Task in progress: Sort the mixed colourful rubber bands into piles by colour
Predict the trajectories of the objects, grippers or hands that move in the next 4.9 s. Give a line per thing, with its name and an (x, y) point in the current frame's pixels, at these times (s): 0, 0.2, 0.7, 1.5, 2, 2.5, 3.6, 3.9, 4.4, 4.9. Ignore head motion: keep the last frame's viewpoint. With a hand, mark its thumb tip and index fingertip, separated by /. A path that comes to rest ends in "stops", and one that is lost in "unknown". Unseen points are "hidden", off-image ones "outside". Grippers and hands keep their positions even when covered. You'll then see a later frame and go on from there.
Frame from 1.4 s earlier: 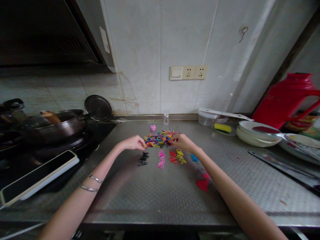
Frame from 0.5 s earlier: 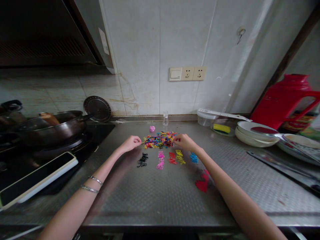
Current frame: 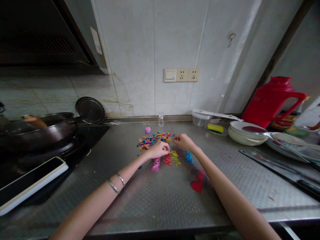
yellow rubber band: hidden hidden hidden (171, 139) (175, 140) (176, 149) hidden hidden hidden hidden
left hand: (168, 153)/(169, 154) (173, 154)/(173, 153) (146, 132)/(146, 134) (138, 134)/(139, 136) (138, 135)/(139, 136) (138, 135)/(139, 137) (139, 136)/(140, 139) (140, 136)/(141, 139) (139, 150)/(141, 149) (139, 151)/(142, 151)
right hand: (174, 140)/(173, 141) (175, 140)/(174, 141) (174, 141)/(173, 139) (173, 139)/(172, 139) (177, 142)/(176, 143) (179, 147)/(177, 149) (177, 147)/(170, 147) (179, 148)/(174, 148) stops

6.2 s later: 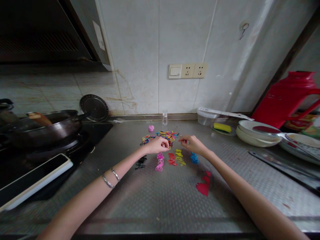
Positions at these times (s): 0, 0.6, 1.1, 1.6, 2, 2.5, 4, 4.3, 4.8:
pink rubber band: hidden hidden hidden (172, 144) (168, 145) (159, 155) hidden hidden hidden
red rubber band: hidden hidden hidden hidden (146, 147) (146, 149) (168, 150) hidden hidden
left hand: (168, 150)/(168, 151) (175, 153)/(175, 151) (146, 141)/(145, 142) (144, 143)/(143, 144) (144, 147)/(146, 147) (144, 150)/(146, 150) (167, 151)/(167, 151) (156, 139)/(156, 140) (149, 143)/(150, 144)
right hand: (183, 143)/(179, 142) (185, 142)/(182, 141) (177, 146)/(176, 144) (175, 145)/(174, 146) (170, 146)/(169, 146) (163, 156)/(160, 155) (176, 145)/(174, 145) (172, 146)/(172, 145) (176, 145)/(175, 145)

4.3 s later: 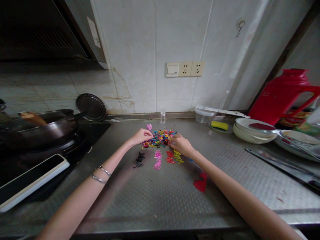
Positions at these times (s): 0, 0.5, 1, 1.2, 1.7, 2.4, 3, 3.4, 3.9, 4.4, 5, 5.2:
yellow rubber band: hidden hidden (142, 148) (142, 148) (162, 148) hidden hidden hidden hidden hidden hidden hidden
black rubber band: hidden hidden hidden hidden hidden hidden (177, 130) (174, 130) (170, 129) (141, 153) hidden hidden
left hand: (154, 138)/(154, 139) (147, 142)/(148, 143) (139, 148)/(141, 148) (140, 148)/(141, 149) (159, 148)/(160, 149) (161, 141)/(162, 142) (146, 140)/(146, 141) (145, 141)/(146, 141) (145, 141)/(145, 141) (145, 142)/(145, 143) (147, 148)/(147, 148) (147, 146)/(147, 148)
right hand: (170, 144)/(170, 144) (174, 143)/(172, 143) (171, 150)/(169, 150) (173, 147)/(171, 147) (179, 143)/(176, 144) (183, 139)/(181, 139) (180, 133)/(176, 130) (179, 132)/(174, 130) (173, 131)/(170, 128) (146, 151)/(140, 149) (162, 139)/(159, 137) (162, 138)/(159, 137)

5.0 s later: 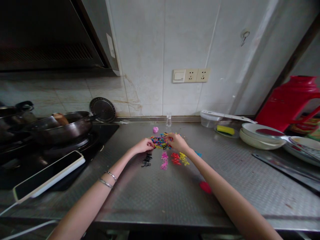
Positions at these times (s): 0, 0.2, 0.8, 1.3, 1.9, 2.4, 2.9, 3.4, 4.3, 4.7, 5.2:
black rubber band: hidden (153, 146) (152, 144) (148, 154) hidden hidden hidden hidden hidden hidden hidden
black rubber band: hidden hidden hidden (165, 146) (162, 142) (150, 154) hidden hidden hidden hidden hidden
left hand: (154, 148)/(154, 149) (154, 147)/(154, 148) (153, 144)/(153, 146) (148, 155)/(147, 155) (147, 142)/(146, 144) (151, 145)/(150, 146) (153, 149)/(151, 150) (162, 150)/(161, 151) (169, 152)/(168, 153) (156, 140)/(155, 141) (149, 139)/(149, 141)
right hand: (168, 140)/(165, 139) (168, 140)/(166, 139) (169, 144)/(165, 145) (168, 146)/(165, 146) (164, 144)/(162, 145) (153, 152)/(150, 152) (175, 137)/(172, 136) (177, 142)/(175, 144) (177, 145)/(175, 147) (176, 143)/(174, 145) (174, 140)/(173, 141)

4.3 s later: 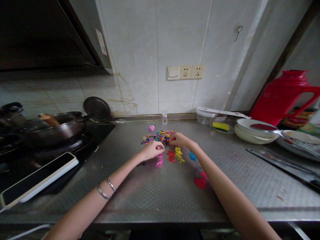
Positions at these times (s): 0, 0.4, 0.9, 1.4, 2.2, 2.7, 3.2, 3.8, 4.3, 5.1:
black rubber band: hidden hidden (142, 141) (155, 140) (144, 153) hidden hidden hidden hidden hidden
black rubber band: hidden hidden hidden hidden (156, 144) (144, 157) hidden hidden hidden hidden
black rubber band: hidden hidden hidden hidden hidden hidden (142, 143) (141, 145) (142, 151) hidden
left hand: (164, 150)/(164, 151) (151, 139)/(150, 140) (145, 138)/(144, 140) (154, 142)/(155, 139) (144, 151)/(145, 151) (142, 143)/(142, 143) (143, 143)/(142, 144) (140, 145)/(140, 146) (142, 151)/(142, 151) (141, 138)/(140, 141)
right hand: (172, 143)/(170, 145) (171, 142)/(170, 143) (170, 138)/(169, 139) (161, 139)/(159, 140) (158, 145)/(156, 145) (147, 158)/(144, 157) (165, 138)/(162, 139) (172, 141)/(168, 142) (170, 143)/(168, 145) (174, 142)/(173, 145)

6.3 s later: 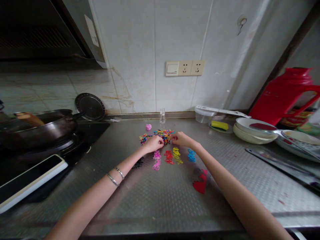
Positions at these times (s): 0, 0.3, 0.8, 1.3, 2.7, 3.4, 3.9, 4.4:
black rubber band: hidden hidden hidden hidden (171, 141) (157, 144) (140, 159) hidden
left hand: (163, 145)/(164, 146) (161, 146)/(163, 146) (158, 147)/(158, 146) (158, 147)/(159, 148) (155, 144)/(155, 145) (149, 142)/(150, 143) (144, 139)/(145, 140) (143, 147)/(145, 147)
right hand: (175, 141)/(170, 142) (174, 142)/(169, 142) (173, 141)/(169, 141) (173, 141)/(171, 143) (174, 143)/(174, 146) (161, 145)/(160, 147) (144, 159)/(141, 160) (166, 138)/(164, 138)

